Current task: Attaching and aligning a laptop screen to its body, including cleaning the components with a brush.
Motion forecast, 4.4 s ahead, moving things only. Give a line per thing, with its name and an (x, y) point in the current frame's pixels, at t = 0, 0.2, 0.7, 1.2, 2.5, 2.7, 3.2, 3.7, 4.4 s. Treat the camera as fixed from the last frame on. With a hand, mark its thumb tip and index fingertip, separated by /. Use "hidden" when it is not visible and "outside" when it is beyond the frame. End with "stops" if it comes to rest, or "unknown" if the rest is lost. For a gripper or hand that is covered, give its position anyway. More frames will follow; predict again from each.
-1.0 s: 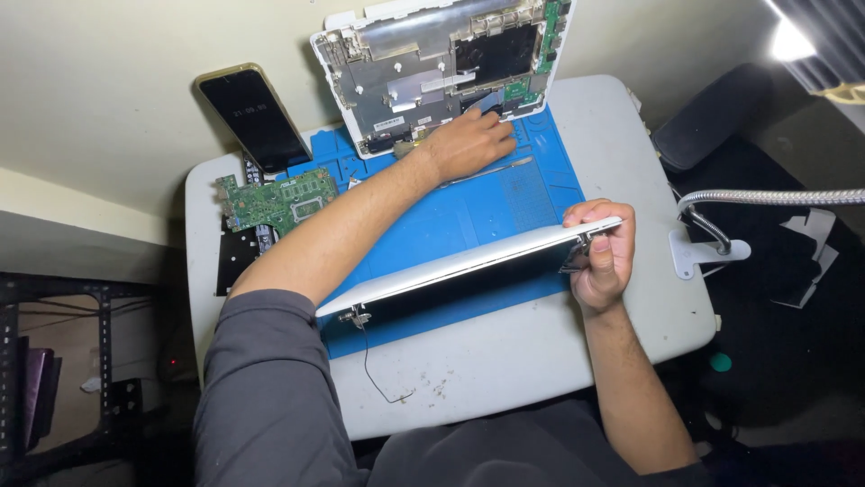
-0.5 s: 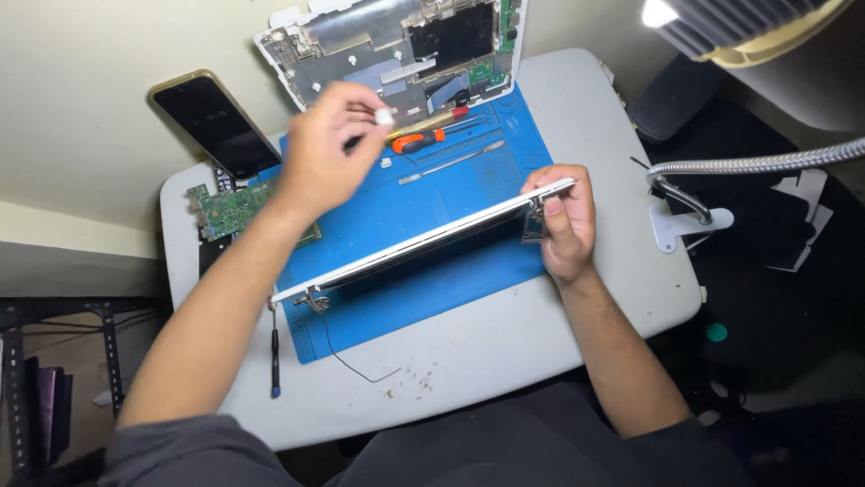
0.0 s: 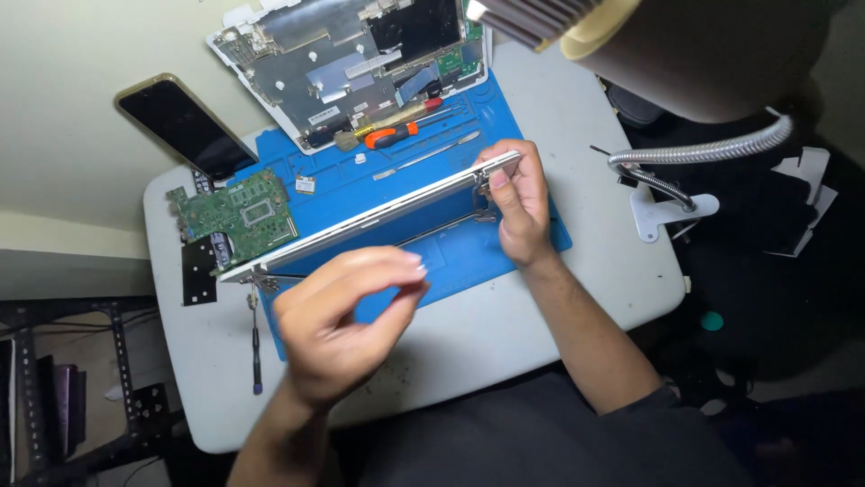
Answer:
small white plastic hinge cover: (420, 269) (459, 234) (478, 205) (491, 191) (485, 189) (483, 190) (481, 193) (485, 190) (485, 184)
left hand: (424, 278)/(418, 276) (459, 235)/(459, 218) (481, 204)/(473, 210) (492, 201)/(494, 207) (486, 194)/(482, 213) (474, 194)/(475, 210) (466, 202)/(476, 202) (469, 200)/(478, 197) (465, 200)/(484, 188)
right hand: (497, 175)/(489, 157) (499, 172)/(489, 157) (466, 197)/(491, 159) (466, 189)/(496, 163) (502, 190)/(499, 172) (498, 188)/(498, 171) (498, 195)/(499, 176) (503, 194)/(503, 173) (514, 181)/(498, 171)

